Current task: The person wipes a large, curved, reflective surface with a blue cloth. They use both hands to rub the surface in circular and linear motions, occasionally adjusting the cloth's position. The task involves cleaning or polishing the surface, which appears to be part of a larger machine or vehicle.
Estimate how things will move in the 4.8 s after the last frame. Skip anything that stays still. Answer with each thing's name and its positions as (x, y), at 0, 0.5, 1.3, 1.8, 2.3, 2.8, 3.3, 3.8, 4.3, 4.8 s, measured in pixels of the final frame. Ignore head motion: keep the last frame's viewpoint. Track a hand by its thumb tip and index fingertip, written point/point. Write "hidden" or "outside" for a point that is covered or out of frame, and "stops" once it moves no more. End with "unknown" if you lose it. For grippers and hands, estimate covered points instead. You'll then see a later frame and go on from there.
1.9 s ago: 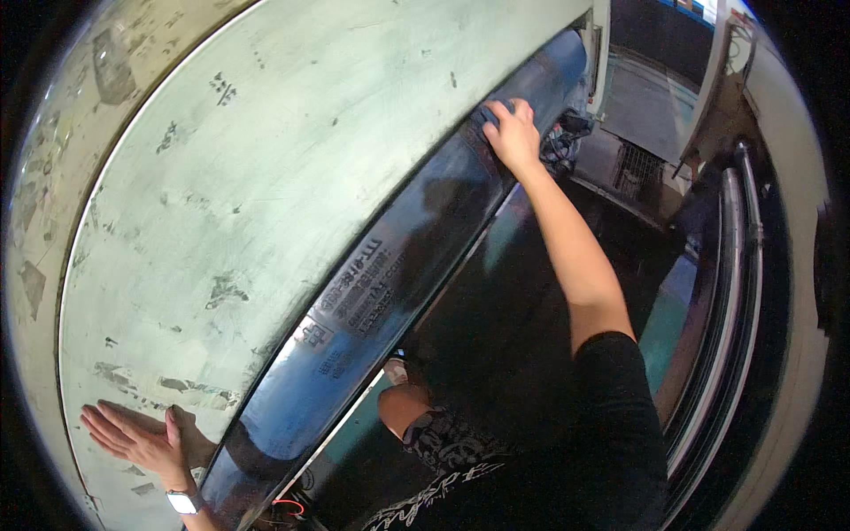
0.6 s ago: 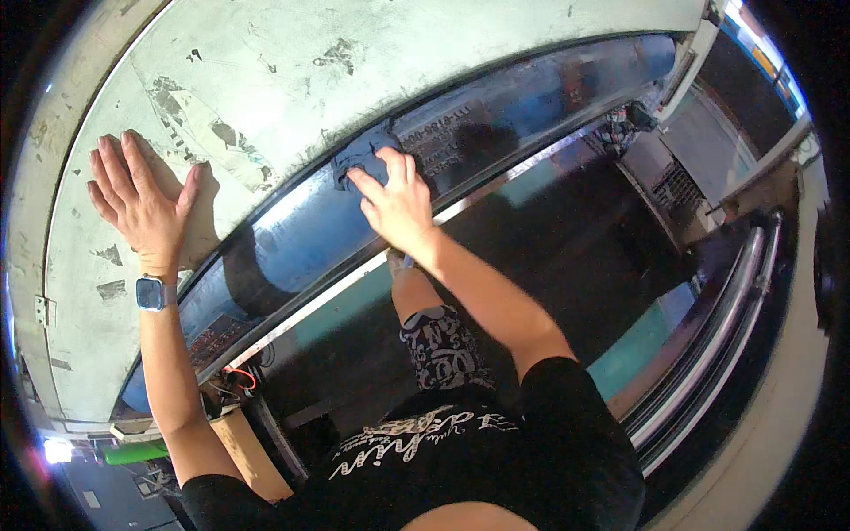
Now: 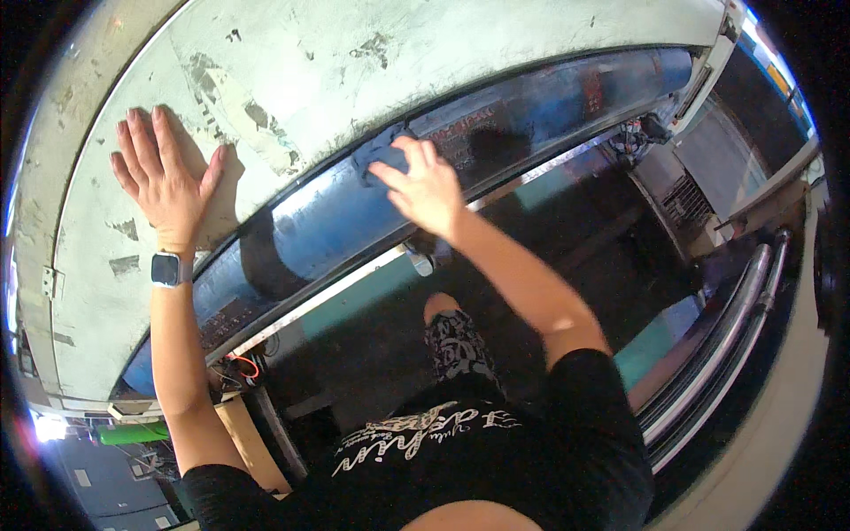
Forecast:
blue cloth: (384, 154) (342, 187) (508, 112) (503, 134) (500, 140) (476, 152) (482, 153) (460, 180) (422, 258) (400, 288)
left hand: (225, 142)/(160, 104) (227, 142)/(161, 104) (214, 152)/(151, 114) (209, 152)/(151, 113) (210, 148)/(155, 110) (208, 152)/(155, 113) (209, 147)/(154, 109) (209, 151)/(152, 114) (220, 179)/(184, 135) (359, 307)/(374, 293)
right hand: (397, 184)/(384, 163) (359, 214)/(350, 193) (495, 129)/(500, 110) (476, 149)/(487, 127) (486, 156)/(501, 141) (459, 167)/(474, 153) (465, 184)/(481, 160) (444, 205)/(457, 180) (434, 238)/(423, 223) (421, 264)/(381, 291)

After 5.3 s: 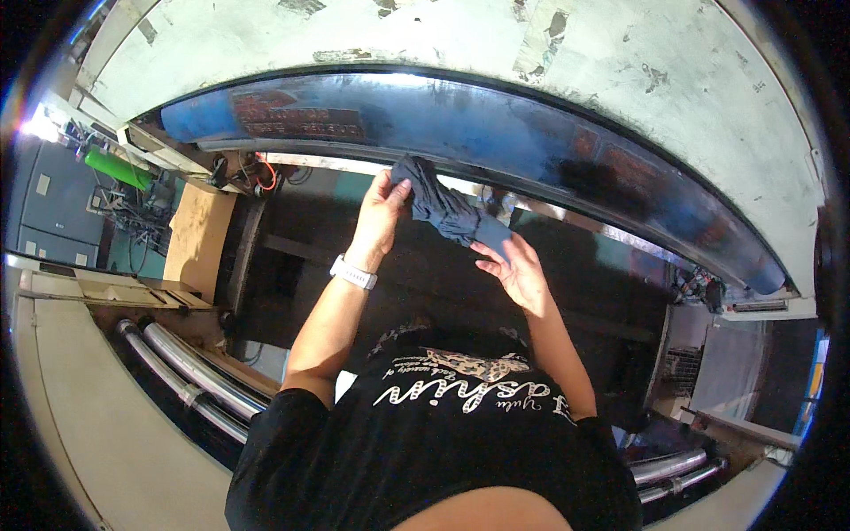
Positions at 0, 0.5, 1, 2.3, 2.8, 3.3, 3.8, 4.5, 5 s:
blue cloth: (444, 207) (466, 201) (486, 199) (493, 207) (516, 242) (526, 252) (672, 224) (639, 176) (672, 216)
left hand: (410, 183)/(410, 174) (352, 157)/(354, 168) (387, 163)/(381, 158) (468, 159)/(499, 166) (446, 225)/(443, 217) (523, 212)/(530, 221) (447, 204)/(442, 195) (425, 188)/(434, 184) outside
right hand: (510, 235)/(491, 230) (613, 218)/(610, 212) (627, 160)/(620, 147) (535, 260)/(545, 239) (545, 245)/(542, 231) (539, 263)/(583, 240) (653, 224)/(684, 226) (612, 185)/(639, 172) (637, 215)/(672, 213)

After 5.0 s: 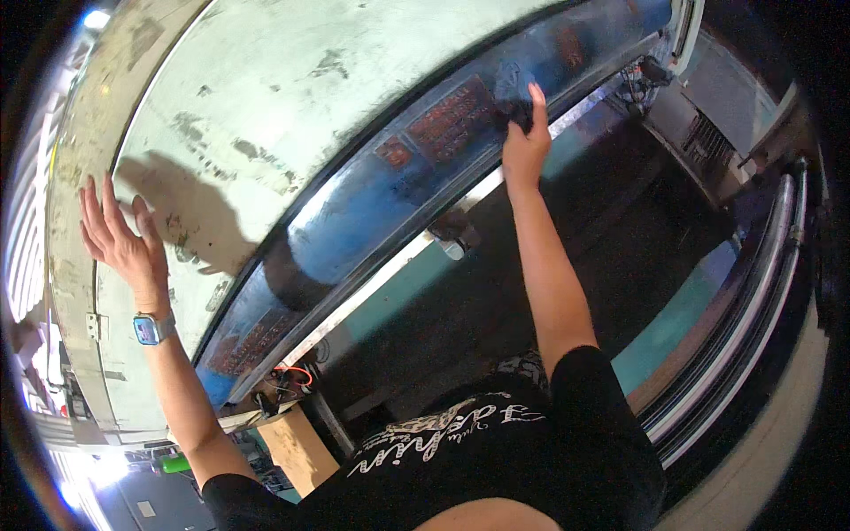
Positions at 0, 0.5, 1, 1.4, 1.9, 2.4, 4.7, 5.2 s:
blue cloth: (514, 96) (516, 127) (422, 200) (406, 201) (413, 204) (419, 219) (601, 301) (588, 301)
left hand: (140, 198)/(108, 171) (153, 187)/(112, 166) stops
right hand: (494, 135)/(510, 94) (509, 165)/(518, 122) (435, 233)/(430, 192) (420, 236)/(413, 192) (430, 238)/(420, 192) (435, 245)/(425, 202) (602, 308)/(602, 297) (586, 307)/(586, 296)

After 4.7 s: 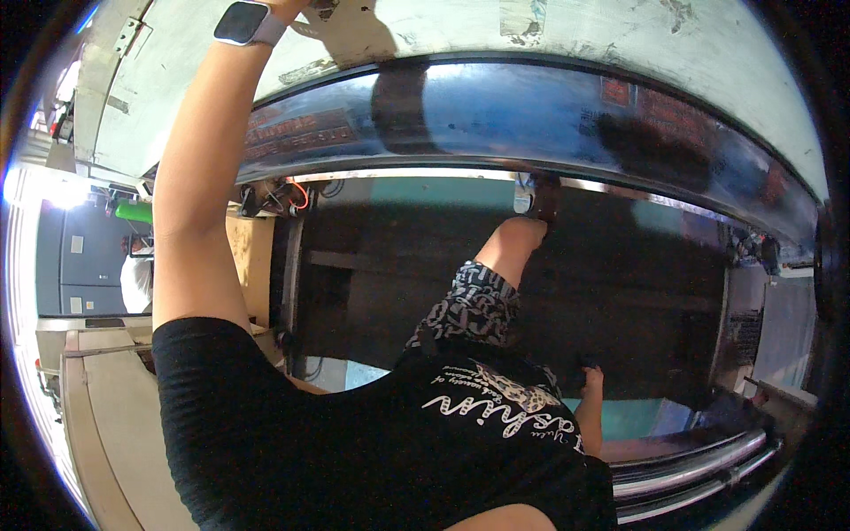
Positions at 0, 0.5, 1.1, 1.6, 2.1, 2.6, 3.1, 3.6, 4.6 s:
blue cloth: (587, 362) (581, 353) (573, 371) (574, 360) (577, 350) (578, 348) (579, 347) (573, 372) (575, 377)
right hand: (583, 368)/(590, 360) (576, 357)/(582, 348) (567, 366)/(578, 365) (568, 359)/(577, 362) (569, 349)/(581, 350) (570, 348)/(582, 350) (574, 344)/(586, 346) (574, 368)/(585, 366) (575, 377)/(580, 373)

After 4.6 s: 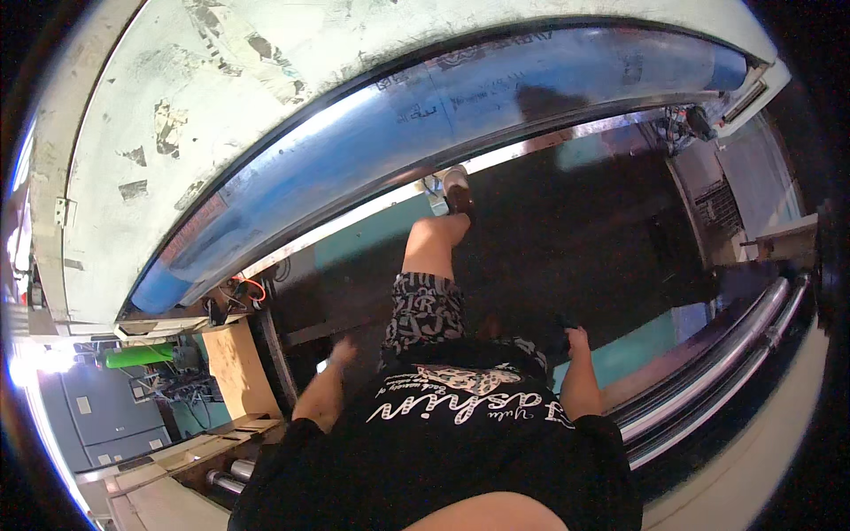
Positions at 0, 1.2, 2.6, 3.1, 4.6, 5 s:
blue cloth: (564, 327) (555, 327) (271, 205) (180, 255) (250, 202) (454, 93)
left hand: (359, 333)/(357, 324) (373, 390)/(369, 391) (336, 378)/(337, 379) (337, 365)/(339, 367) (327, 338)/(329, 341) (359, 335)/(360, 336)
right hand: (563, 326)/(567, 320) (568, 327)/(571, 320) (289, 218)/(262, 218) (192, 274)/(180, 270) (272, 232)/(245, 229) (458, 134)/(433, 116)

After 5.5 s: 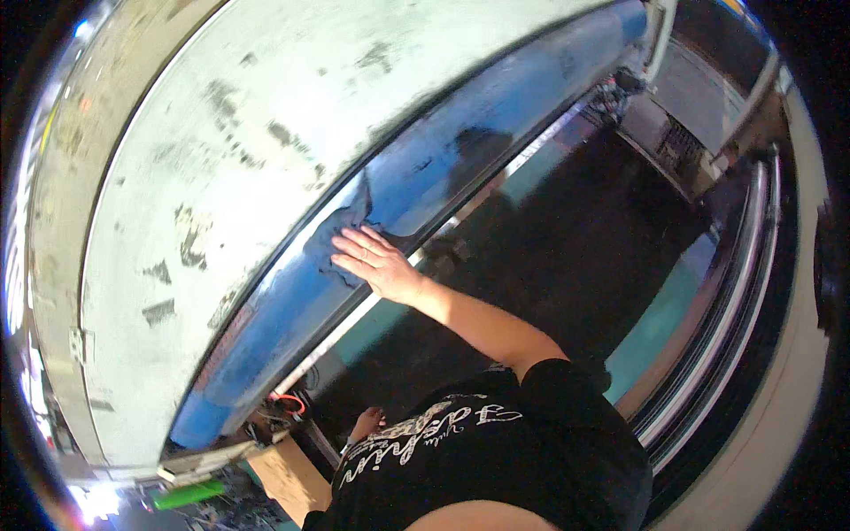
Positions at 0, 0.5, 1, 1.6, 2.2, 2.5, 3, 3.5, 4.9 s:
blue cloth: (343, 238) (490, 107) (535, 91) (499, 92) (527, 74) (578, 47) (579, 53) (617, 21) (344, 401)
left hand: (378, 407)/(381, 408) (368, 409)/(367, 408) (365, 387)/(368, 387) (405, 306)/(400, 292) (365, 123)/(323, 80) (363, 125)/(324, 82) (362, 120)/(327, 79) (361, 133)/(320, 89) (395, 448)/(387, 445)
right hand: (371, 258)/(345, 246) (483, 142)/(481, 111) (538, 108)/(536, 84) (518, 114)/(504, 95) (542, 90)/(533, 77) (592, 58)/(585, 38) (585, 71)/(584, 44) (625, 34)/(625, 15) (351, 396)/(336, 389)

